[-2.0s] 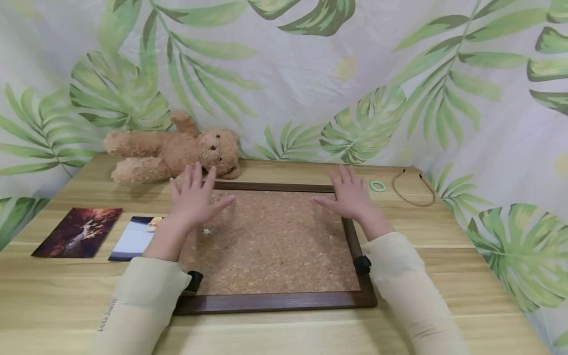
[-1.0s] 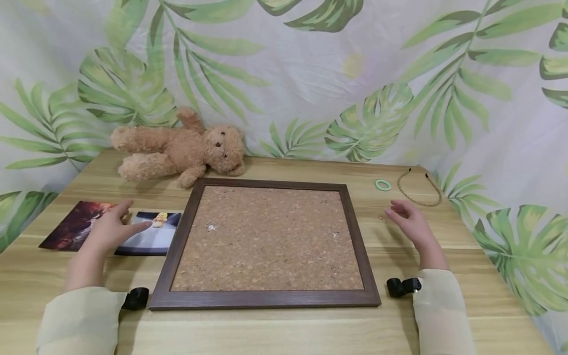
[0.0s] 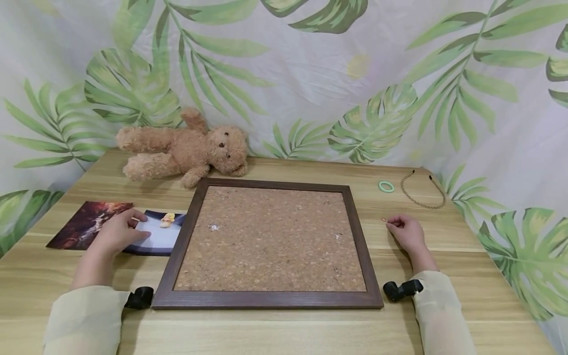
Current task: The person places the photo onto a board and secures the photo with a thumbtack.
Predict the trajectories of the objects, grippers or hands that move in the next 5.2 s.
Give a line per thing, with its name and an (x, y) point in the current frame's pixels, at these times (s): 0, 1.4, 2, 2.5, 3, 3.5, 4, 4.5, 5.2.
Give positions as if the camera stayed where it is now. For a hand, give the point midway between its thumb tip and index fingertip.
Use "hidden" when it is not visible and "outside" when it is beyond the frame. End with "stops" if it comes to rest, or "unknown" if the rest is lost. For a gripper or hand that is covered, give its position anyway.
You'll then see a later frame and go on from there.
blue and white photo with yellow figure: (156, 234) (230, 182) (281, 192) (304, 205) (303, 207) (303, 208) (303, 208) (304, 209) hidden
small metal thumbtack: (387, 222) (369, 176) (352, 163) (345, 167) (333, 173) (308, 187) (307, 189) (301, 191) (301, 193)
left hand: (142, 226) (207, 175) (258, 185) (281, 196) (280, 200) (281, 201) (281, 202) (288, 203) unknown
right hand: (377, 223) (357, 175) (341, 162) (333, 166) (321, 173) (297, 186) (296, 188) (291, 189) (291, 191)

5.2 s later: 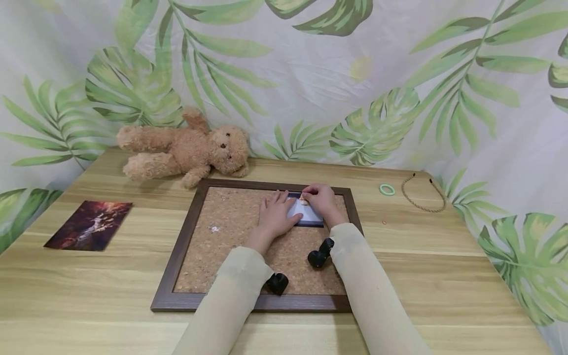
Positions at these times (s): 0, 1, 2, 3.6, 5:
dark red photo: (89, 226) (89, 226) (89, 226) (89, 226) (104, 226)
right hand: (292, 192) (291, 195) (292, 195) (344, 179) (373, 221)

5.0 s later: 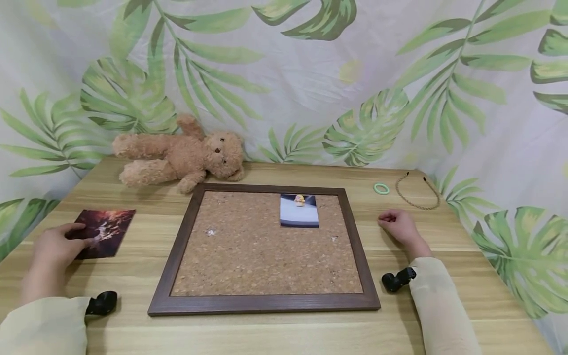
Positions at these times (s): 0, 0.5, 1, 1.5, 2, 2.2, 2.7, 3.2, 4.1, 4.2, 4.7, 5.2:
dark red photo: (101, 233) (124, 219) (146, 206) (193, 195) (229, 197) (235, 205) (237, 212) (237, 212) (237, 212) (238, 212) (239, 212) hidden
small metal thumbtack: (378, 221) (377, 220) (377, 220) (371, 202) (349, 185) (344, 184) (336, 184) (329, 178) (268, 182) (261, 187) (251, 195) (244, 193)
right hand: (368, 220) (366, 219) (367, 220) (359, 202) (338, 185) (333, 183) (324, 183) (317, 178) (258, 183) (250, 186) (241, 195) (234, 192)

